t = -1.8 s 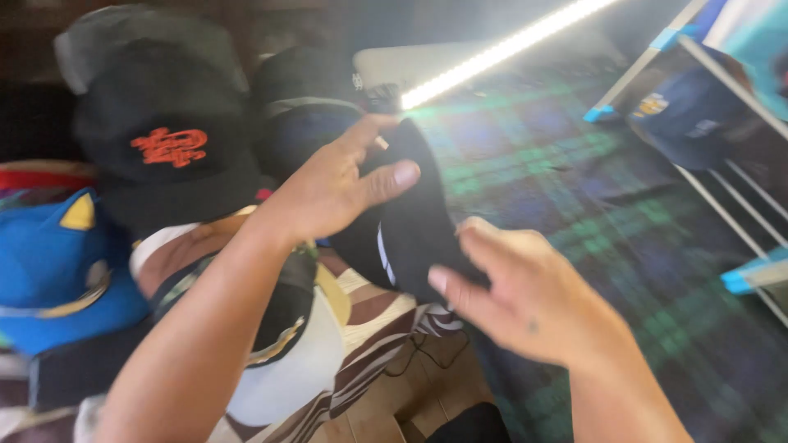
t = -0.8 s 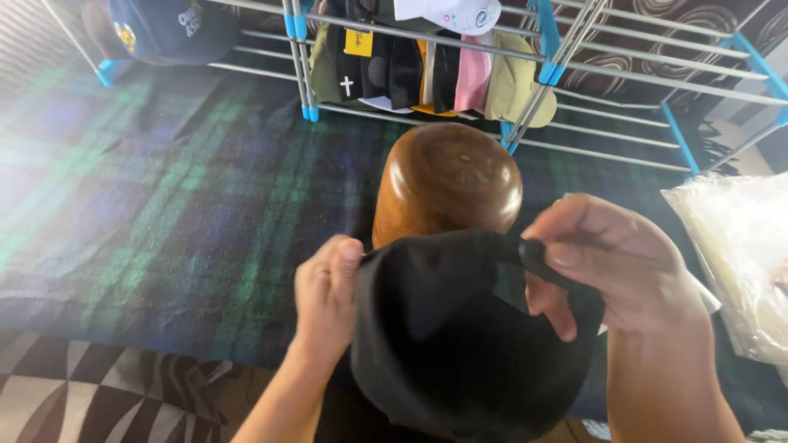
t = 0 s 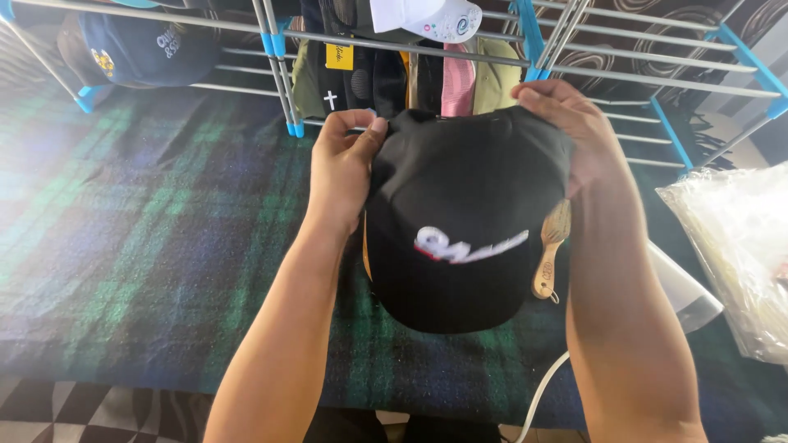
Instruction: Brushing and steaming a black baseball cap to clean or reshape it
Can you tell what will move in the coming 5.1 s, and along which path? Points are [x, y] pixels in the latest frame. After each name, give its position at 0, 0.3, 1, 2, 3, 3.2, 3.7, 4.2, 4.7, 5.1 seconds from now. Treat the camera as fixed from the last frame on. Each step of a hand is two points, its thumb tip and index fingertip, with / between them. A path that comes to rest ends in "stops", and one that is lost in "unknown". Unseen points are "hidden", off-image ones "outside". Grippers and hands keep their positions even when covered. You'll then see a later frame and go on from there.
black GANG baseball cap: [462, 219] [462, 188] [451, 177] [458, 194] [447, 238] stops
left hand: [380, 123]/[376, 123] [382, 141]/[386, 145] [373, 148]/[384, 151] [381, 244]/[398, 234] [353, 147]/[367, 134] [398, 130]/[417, 131] [389, 144]/[404, 162] [385, 154]/[411, 159] [392, 162]/[395, 166] [399, 174]/[401, 177]
right hand: [521, 96]/[521, 88] [518, 121]/[508, 124] [495, 306]/[484, 245] [529, 278]/[506, 255] [558, 177]/[549, 152] [538, 153]/[512, 141] [516, 188]/[507, 162] [512, 150]/[485, 165] [504, 139]/[472, 140] [482, 144]/[473, 148]

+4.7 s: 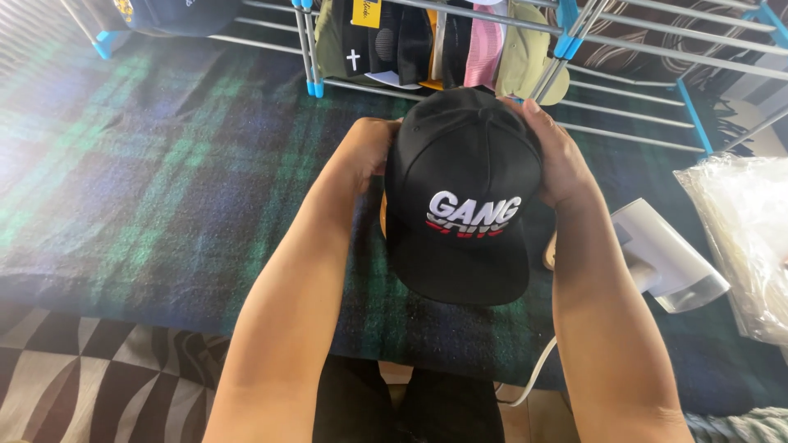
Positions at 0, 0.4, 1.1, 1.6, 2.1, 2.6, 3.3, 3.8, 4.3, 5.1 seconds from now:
black GANG baseball cap: [463, 197] [461, 201] [463, 192] [466, 196] [463, 198] [459, 200] [459, 203] [466, 204] [464, 202] [456, 211]
wooden brush: [550, 250] [550, 250] [550, 250] [550, 250] [550, 250] [550, 250] [550, 250] [550, 250] [550, 250] [551, 120]
left hand: [408, 123]/[409, 128] [414, 136]/[414, 141] [407, 112]/[423, 103] [408, 117]/[418, 102] [392, 209]/[375, 195] [394, 227]/[385, 213] [384, 200]/[379, 180] [431, 97]/[452, 95] [416, 94]/[437, 118] [389, 224]/[391, 234]
right hand: [525, 98]/[492, 100] [501, 105]/[490, 110] [543, 134]/[521, 108] [546, 135]/[515, 110] [555, 163]/[533, 137] [514, 235]/[525, 205] [518, 245]/[529, 203] [530, 111]/[503, 99] [543, 105]/[522, 115] [585, 178]/[605, 119]

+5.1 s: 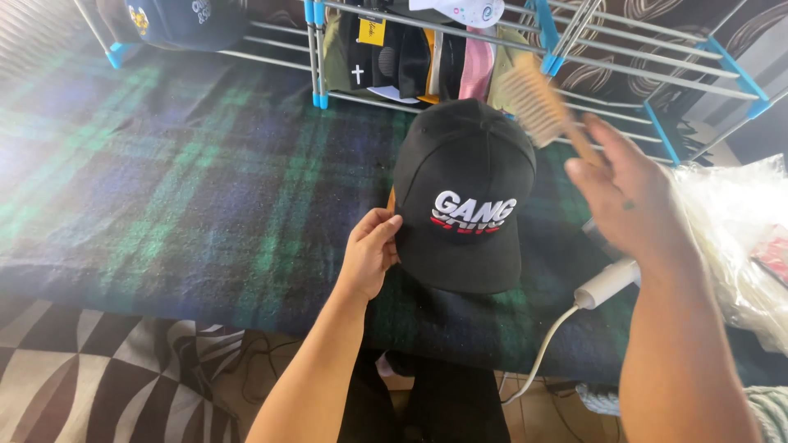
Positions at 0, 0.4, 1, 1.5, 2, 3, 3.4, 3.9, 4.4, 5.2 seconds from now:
black GANG baseball cap: [464, 197] [452, 203] [438, 209] [459, 202] stops
wooden brush: [548, 111] [393, 172] [420, 111] [376, 197] [401, 133] [529, 122] [521, 146] [432, 215] [415, 203] [421, 242]
left hand: [397, 217]/[399, 227] [383, 223]/[394, 223] [365, 223]/[383, 217] [305, 212]/[323, 202] [308, 210]/[331, 202] [308, 213]/[331, 204] [314, 212]/[346, 203] [321, 203]/[357, 197] stops
right hand: [577, 164]/[590, 116] [455, 196]/[403, 173] [462, 157]/[438, 123] [415, 230]/[411, 219] [469, 181]/[446, 164] [562, 176]/[561, 132] [555, 211]/[549, 166] [487, 263]/[459, 233] [468, 255]/[451, 224] [473, 276]/[439, 258]

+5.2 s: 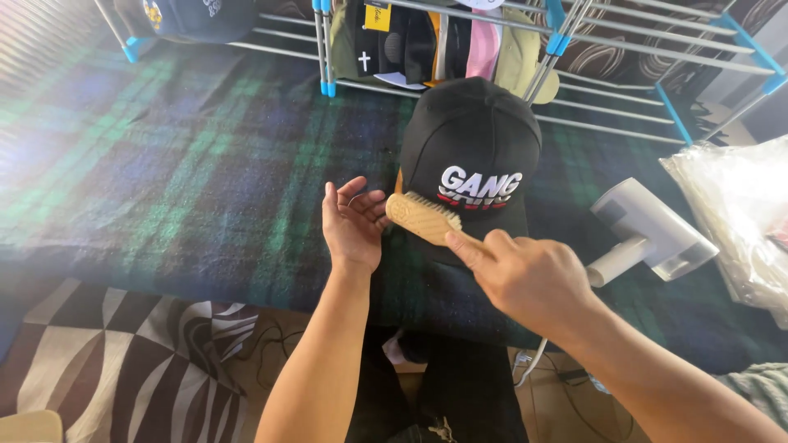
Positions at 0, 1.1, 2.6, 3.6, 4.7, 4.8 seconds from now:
black GANG baseball cap: [468, 170] [468, 170] [468, 170] [468, 170] [483, 177] [478, 178]
wooden brush: [431, 223] [426, 73] [401, 194] [582, 183] [558, 158] [579, 113]
left hand: [328, 187]/[363, 182] [315, 194]/[337, 190] [296, 204]/[317, 191] [304, 193]/[322, 188] [401, 198]/[400, 188] [397, 200]/[397, 191]
right hand: [483, 255]/[449, 236] [443, 100]/[450, 104] [450, 238]/[419, 197] [578, 232]/[590, 211] [578, 203]/[572, 175] [601, 150]/[601, 131]

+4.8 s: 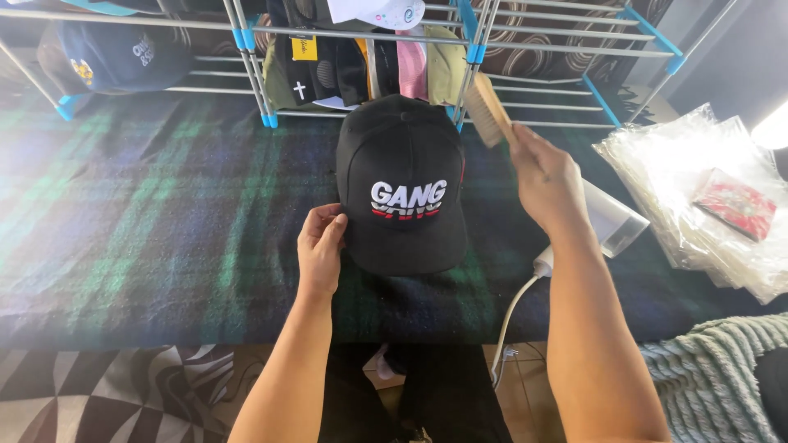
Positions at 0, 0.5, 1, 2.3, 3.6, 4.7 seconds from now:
wooden brush: [492, 113] [480, 120] [480, 185] [493, 102] [474, 204] [375, 216]
left hand: [340, 216]/[341, 207] [342, 213]/[347, 208] [342, 215]/[346, 210] [341, 215]/[346, 210] [342, 215]/[347, 211] [318, 244]/[329, 230]
right hand: [516, 145]/[515, 127] [503, 167]/[502, 146] [483, 224]/[489, 206] [517, 144]/[518, 123] [486, 235]/[488, 216] [429, 243]/[402, 225]

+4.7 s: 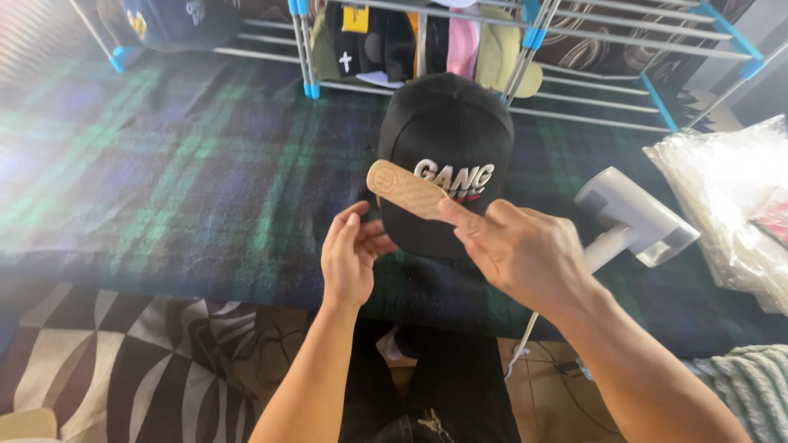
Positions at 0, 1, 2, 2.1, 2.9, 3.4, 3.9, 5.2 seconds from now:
wooden brush: [416, 194] [553, 209] [573, 212] [584, 176] [426, 217] [455, 210] [542, 169] [503, 71]
left hand: [351, 219]/[363, 206] [328, 213]/[361, 198] [331, 216]/[360, 202] [328, 215]/[357, 202] [335, 218]/[369, 207] [397, 236]/[403, 221] [395, 236]/[401, 224] [384, 229]/[391, 217]
right hand: [468, 228]/[442, 206] [606, 264]/[597, 226] [604, 250]/[606, 241] [601, 230]/[617, 200] [464, 236]/[469, 229] [502, 219]/[507, 211] [574, 181]/[577, 173] [540, 121]/[545, 80]

